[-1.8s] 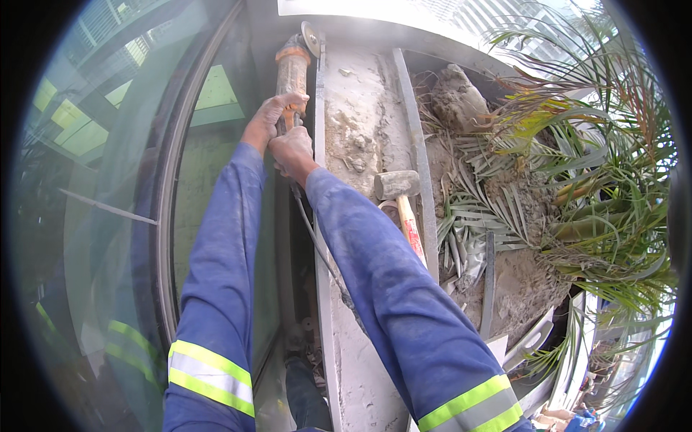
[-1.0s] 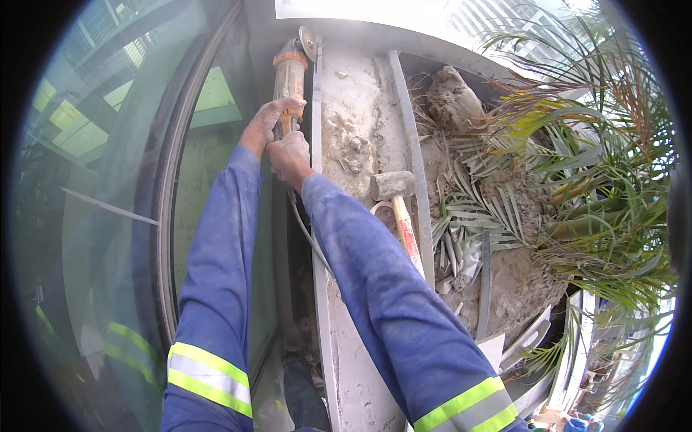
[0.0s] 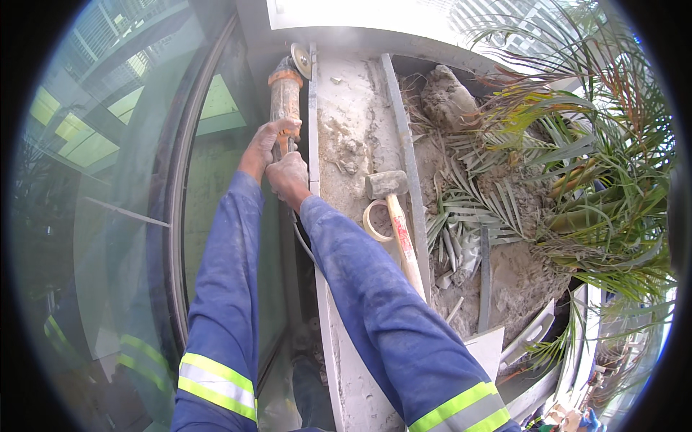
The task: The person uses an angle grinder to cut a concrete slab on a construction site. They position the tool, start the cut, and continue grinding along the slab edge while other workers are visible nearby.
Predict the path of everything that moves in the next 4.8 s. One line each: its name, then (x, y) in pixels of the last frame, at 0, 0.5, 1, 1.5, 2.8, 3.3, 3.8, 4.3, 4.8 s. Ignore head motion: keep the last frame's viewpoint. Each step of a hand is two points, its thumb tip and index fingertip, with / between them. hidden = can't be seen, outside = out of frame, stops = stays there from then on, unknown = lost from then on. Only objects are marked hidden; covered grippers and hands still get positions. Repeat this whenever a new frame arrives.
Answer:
orange corded angle grinder: (284, 107) (281, 106) (284, 108) (285, 105) (283, 99) (287, 95) (282, 94) (285, 92) (289, 96)
left hand: (294, 122)/(294, 124) (294, 120)/(294, 122) (294, 121)/(292, 124) (295, 117)/(294, 119) (295, 110)/(293, 113) stops
right hand: (275, 167)/(278, 172) (275, 163)/(279, 170) (273, 165)/(277, 172) (275, 161)/(279, 168) (273, 152)/(279, 157) stops

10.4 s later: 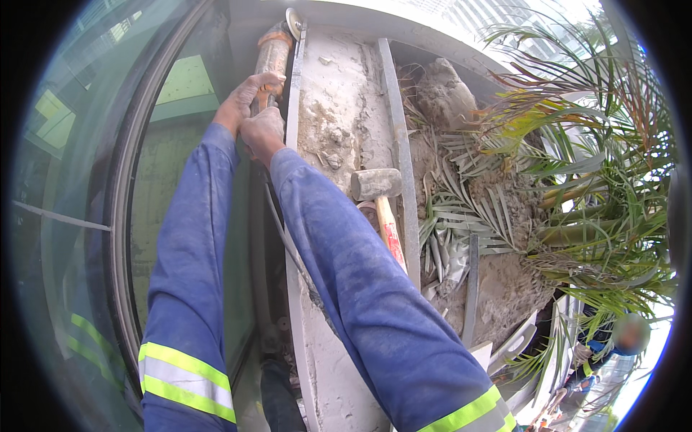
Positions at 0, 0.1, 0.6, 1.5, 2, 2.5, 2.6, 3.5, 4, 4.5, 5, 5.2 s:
right hand: (247, 122)/(257, 123) (247, 122)/(257, 122) (246, 123)/(261, 120) (243, 119)/(255, 121) (241, 115)/(257, 119) (241, 115)/(255, 120) (242, 116)/(255, 119) (243, 116)/(255, 118) (242, 117)/(253, 121) (242, 111)/(255, 118) stops

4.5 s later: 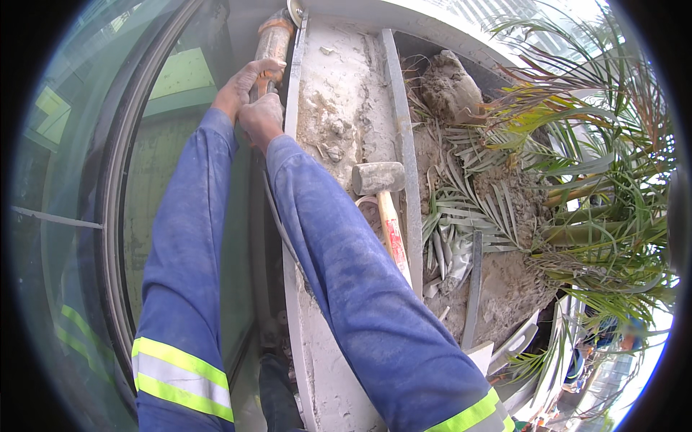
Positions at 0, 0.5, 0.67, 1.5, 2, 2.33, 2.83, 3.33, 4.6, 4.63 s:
orange corded angle grinder: (270, 54) (268, 52) (271, 53) (270, 58) (269, 66) (263, 72) (264, 77) (264, 77) (265, 82) (265, 83)
left hand: (281, 64)/(278, 67) (279, 63)/(276, 67) (280, 63)/(277, 67) (281, 70)/(279, 72) (278, 78)/(277, 81) (274, 85)/(273, 88) (273, 93)/(274, 96) (273, 91)/(275, 94) (280, 97)/(278, 98) (280, 97)/(277, 99)
right hand: (239, 102)/(253, 110) (235, 99)/(250, 110) (237, 99)/(252, 111) (245, 117)/(258, 116) (244, 131)/(253, 129) (241, 137)/(249, 138) (247, 144)/(249, 151) (247, 143)/(249, 151) (247, 152)/(253, 158) (247, 152)/(254, 159)

